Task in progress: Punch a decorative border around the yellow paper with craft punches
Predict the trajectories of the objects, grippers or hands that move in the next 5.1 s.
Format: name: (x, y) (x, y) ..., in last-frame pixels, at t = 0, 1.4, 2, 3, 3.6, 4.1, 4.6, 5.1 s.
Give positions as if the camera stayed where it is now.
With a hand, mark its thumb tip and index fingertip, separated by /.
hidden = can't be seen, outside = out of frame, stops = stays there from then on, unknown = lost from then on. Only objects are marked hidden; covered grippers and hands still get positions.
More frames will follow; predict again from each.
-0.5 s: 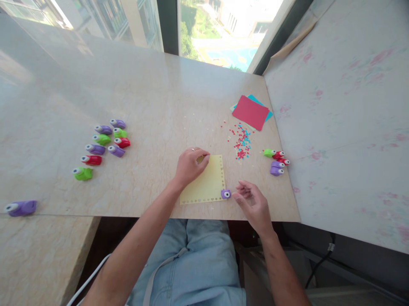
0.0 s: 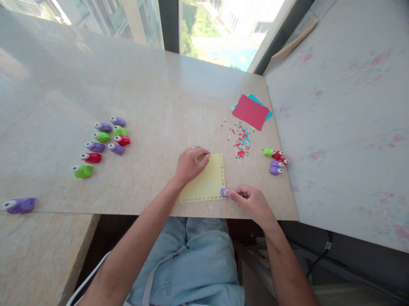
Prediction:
purple craft punch: (224, 193) (224, 193) (225, 192) (250, 197) (246, 174) (206, 159) (140, 175) (98, 157)
right hand: (227, 192)/(236, 203) (230, 190)/(234, 204) (223, 197)/(226, 183) (256, 193)/(249, 200) (253, 172)/(249, 175) (201, 161)/(204, 158) (125, 185)/(139, 178) (114, 184)/(102, 163)

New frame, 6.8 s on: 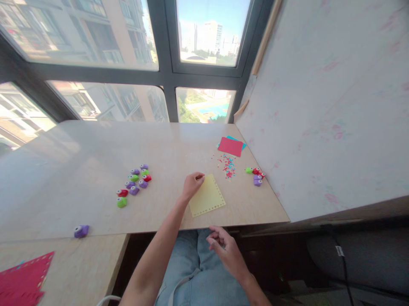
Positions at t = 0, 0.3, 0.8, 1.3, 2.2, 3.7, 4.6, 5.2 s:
yellow paper sheet: (206, 196) (205, 187) (200, 188) (197, 189) (204, 198) (209, 202) (208, 201) (210, 204)
green craft punch: (249, 170) (249, 170) (249, 170) (249, 170) (249, 170) (249, 170) (245, 179) (238, 182)
left hand: (203, 178)/(206, 178) (195, 174)/(195, 173) (187, 187)/(181, 185) (194, 201)/(188, 198) (194, 197)/(193, 194) (200, 187)/(198, 182) (196, 182)/(198, 185) (200, 187)/(199, 186)
right hand: (210, 238)/(208, 229) (210, 233)/(208, 223) (211, 223)/(213, 214) (214, 209)/(212, 209) (220, 206)/(222, 214) (248, 176)/(251, 169) (242, 179)/(243, 178) (234, 180)/(236, 181)

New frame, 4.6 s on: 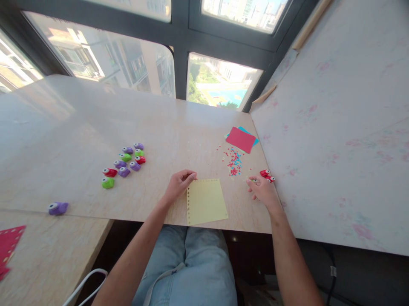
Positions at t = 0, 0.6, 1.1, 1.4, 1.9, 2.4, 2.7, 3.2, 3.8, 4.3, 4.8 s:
green craft punch: (250, 180) (241, 182) (225, 182) stops
right hand: (248, 180)/(248, 178) (238, 180)/(239, 180) (226, 184)/(223, 179) stops

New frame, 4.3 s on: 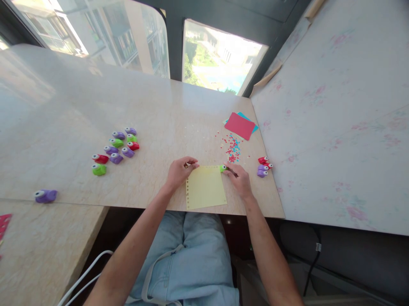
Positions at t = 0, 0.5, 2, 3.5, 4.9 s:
left hand: (197, 165)/(197, 163) (197, 164)/(197, 163) (206, 163)/(205, 158) stops

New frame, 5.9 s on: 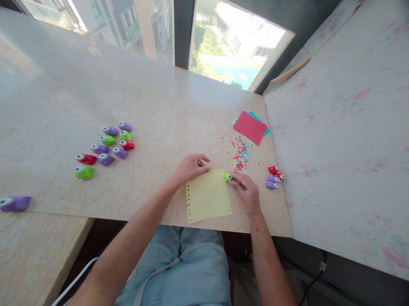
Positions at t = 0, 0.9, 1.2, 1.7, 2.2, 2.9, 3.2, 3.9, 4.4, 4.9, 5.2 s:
right hand: (232, 181)/(229, 175) (231, 180)/(227, 172) (231, 181)/(228, 173) (231, 180)/(228, 172) (232, 180)/(232, 170) (230, 180)/(229, 173) (237, 177)/(237, 173) (229, 172)/(236, 187) (227, 174)/(237, 187) stops

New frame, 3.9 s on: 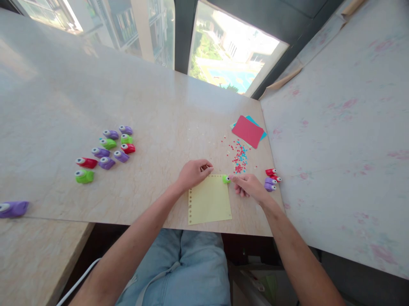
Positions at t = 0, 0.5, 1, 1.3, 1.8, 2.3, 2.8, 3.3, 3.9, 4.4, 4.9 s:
green craft punch: (226, 179) (225, 179) (225, 179) (225, 179) (226, 179) (226, 180) (228, 181) (240, 176) (248, 160) (175, 155) (139, 177)
left hand: (212, 169)/(212, 170) (211, 169)/(212, 170) (211, 169)/(211, 170) (210, 169)/(211, 170) (210, 169)/(211, 169) (212, 176)/(212, 167) (203, 180)/(205, 173) (200, 179)/(203, 175) (200, 178)/(204, 175) (199, 178)/(203, 176) (203, 176)/(206, 177)
right hand: (229, 175)/(236, 190) (227, 177)/(237, 190) (227, 176)/(240, 189) (228, 177)/(240, 189) (228, 177)/(239, 190) (237, 175)/(239, 189) (227, 184)/(227, 175) (237, 179)/(237, 179) (246, 162)/(245, 161) (174, 159)/(178, 155) (142, 182)/(148, 177)

